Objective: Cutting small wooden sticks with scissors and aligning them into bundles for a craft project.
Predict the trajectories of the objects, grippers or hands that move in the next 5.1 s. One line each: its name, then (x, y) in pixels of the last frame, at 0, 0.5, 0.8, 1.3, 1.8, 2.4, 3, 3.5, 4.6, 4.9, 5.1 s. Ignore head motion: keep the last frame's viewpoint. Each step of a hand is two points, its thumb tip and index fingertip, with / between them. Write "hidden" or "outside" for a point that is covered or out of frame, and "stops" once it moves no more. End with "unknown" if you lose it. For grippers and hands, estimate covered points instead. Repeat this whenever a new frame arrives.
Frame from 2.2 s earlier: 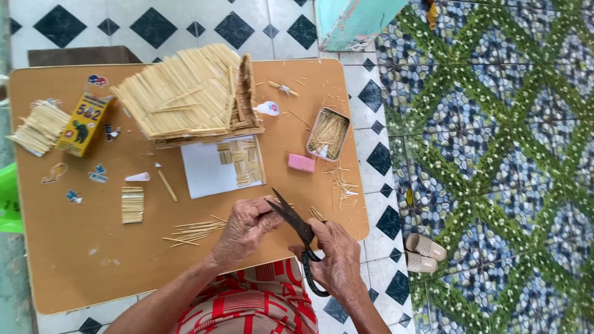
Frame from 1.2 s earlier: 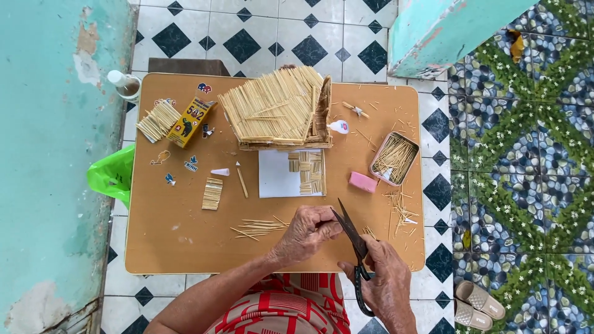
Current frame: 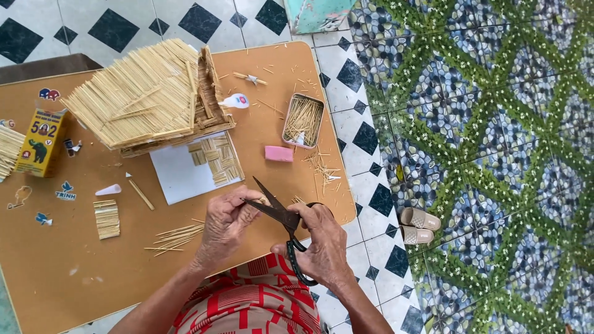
black metal scissors: (291, 225) (293, 227) (294, 229) (292, 231) (294, 234) (293, 233) (294, 230) (295, 231) (301, 221) (309, 215) (329, 189)
left hand: (260, 204)/(268, 200) (265, 208)/(272, 206) (266, 209)/(274, 207) (266, 212)/(274, 210) (268, 214)/(274, 215) (264, 212)/(269, 217) (265, 212)/(272, 211) (266, 212)/(271, 213) (266, 206)/(273, 208) (259, 206)/(265, 206) (249, 200)/(255, 206)
right hand: (270, 249)/(289, 208) (273, 248)/(292, 214) (274, 247)/(292, 219) (274, 245)/(292, 221) (275, 247)/(293, 225) (275, 263)/(288, 224) (273, 258)/(294, 217) (276, 248)/(296, 220) (285, 245)/(300, 208) (295, 234)/(311, 201) (326, 206)/(343, 175)

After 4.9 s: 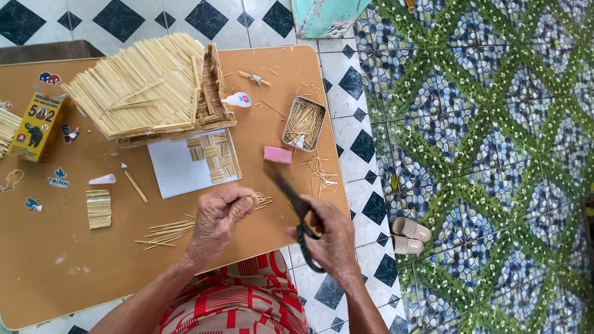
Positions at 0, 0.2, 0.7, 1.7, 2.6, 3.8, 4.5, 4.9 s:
black metal scissors: (303, 212) (323, 186) (310, 117) (303, 124) stops
small bundle of thin wooden sticks: (253, 199) (241, 198) (235, 195) (241, 197) (240, 198) (256, 203) (255, 198) (253, 194)
left hand: (252, 203)/(258, 203) (241, 196)/(248, 203) (234, 195)/(242, 200) (240, 193)/(246, 201) (243, 196)/(251, 198) (258, 207)/(255, 186) (257, 206)/(256, 192) (254, 197)/(258, 190)
right hand: (287, 231)/(304, 197) (319, 202)/(337, 172) (310, 138)/(321, 106) (302, 146)/(312, 121) (244, 202)/(239, 198) (262, 210)/(259, 206) (254, 203)/(250, 202) (249, 197)/(247, 197)

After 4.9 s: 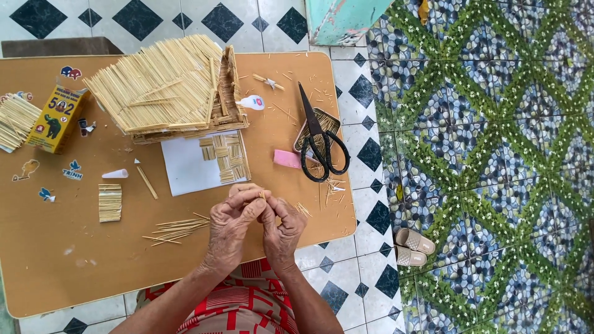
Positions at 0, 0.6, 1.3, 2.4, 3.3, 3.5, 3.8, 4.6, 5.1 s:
small bundle of thin wooden sticks: (264, 197) (262, 196) (261, 200) (269, 202) (276, 225) (278, 224) (281, 227) stops
left hand: (265, 200)/(269, 192) (266, 200)/(269, 198) (267, 202)/(268, 205) (277, 210)/(280, 213) (246, 219)/(247, 217) (246, 217)/(248, 216) (277, 234)/(279, 225) (286, 229)/(289, 227) (261, 230)/(263, 224)
right hand: (260, 199)/(257, 199) (257, 203)/(256, 199) (260, 202)/(260, 194) (270, 204)/(271, 198) (275, 225)/(280, 220) (277, 224)/(281, 220) (279, 225)/(282, 220) (282, 229)/(284, 226) (282, 228)/(286, 225)

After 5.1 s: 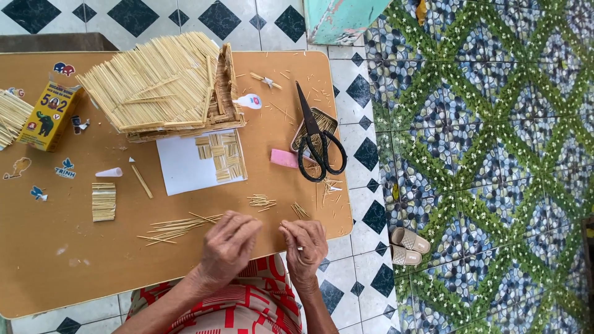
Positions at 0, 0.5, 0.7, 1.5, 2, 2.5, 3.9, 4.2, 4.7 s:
small bundle of thin wooden sticks: (281, 226) (279, 225) (280, 223) (270, 208) (253, 206) (251, 212) (259, 215) stops
left hand: (258, 229)/(260, 223) (248, 213)/(247, 209) (257, 211)/(255, 209) (258, 206)/(255, 213) (247, 205)/(245, 209) (246, 210)/(244, 212) (255, 216)/(259, 220) (255, 216)/(261, 217) (258, 216)/(257, 216)
right hand: (280, 226)/(284, 224) (278, 225)/(281, 221) (278, 224)/(282, 219) (272, 209)/(273, 205) (275, 211)/(276, 208) (262, 232)/(266, 228) (263, 213)/(261, 213) (262, 211)/(260, 210) (256, 212)/(257, 212)

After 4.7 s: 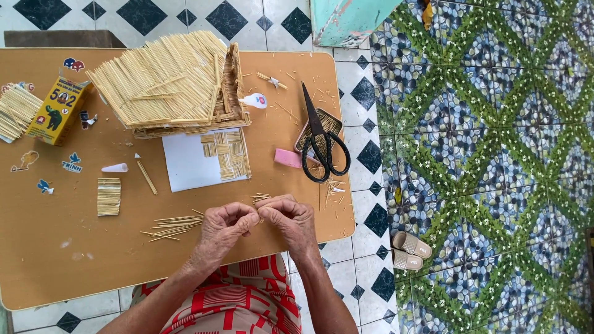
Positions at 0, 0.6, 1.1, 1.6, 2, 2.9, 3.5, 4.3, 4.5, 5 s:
small bundle of thin wooden sticks: (259, 215) (255, 216) (257, 219) (256, 216) (255, 213) (255, 222) (253, 226) (254, 221) (258, 222) (260, 224)
left hand: (259, 215)/(258, 215) (258, 217)/(254, 219) (254, 215)/(255, 218) (253, 217)/(250, 220) (248, 216)/(246, 221) (249, 224)/(256, 225) (251, 235)/(259, 226) (253, 222)/(252, 224) (256, 222)/(253, 227) (258, 224)/(257, 228)
right hand: (257, 210)/(259, 211) (255, 211)/(257, 210) (257, 210)/(258, 209) (258, 207)/(258, 207) (261, 208)/(259, 206) (257, 214)/(259, 214) (257, 217)/(255, 218) (280, 223)/(283, 219) (286, 225)/(291, 221) (289, 225)/(292, 222)

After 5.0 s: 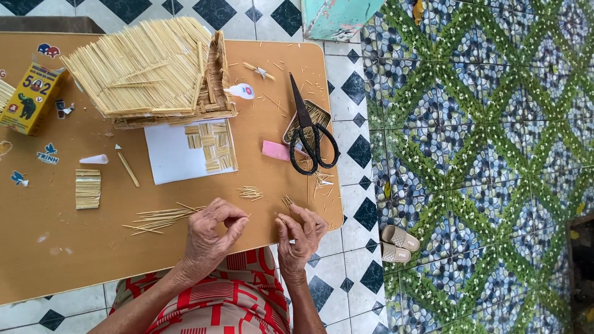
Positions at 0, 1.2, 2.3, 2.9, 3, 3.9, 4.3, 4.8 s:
small bundle of thin wooden sticks: (248, 216) (253, 215) (246, 213) (252, 216) (250, 215) (270, 229) (266, 226) (261, 217)
left hand: (246, 217)/(244, 221) (251, 221)/(255, 222) (244, 218)/(246, 219) (252, 223)/(253, 225) (248, 219)/(250, 221) (266, 231)/(267, 227) (264, 228)/(264, 227) (258, 218)/(260, 215)
right hand: (278, 218)/(280, 215) (281, 222)/(282, 219) (268, 221)/(269, 217) (269, 228)/(266, 226) (261, 229)/(261, 230) (263, 221)/(267, 220) (267, 225)/(266, 223) (263, 224)/(263, 219)

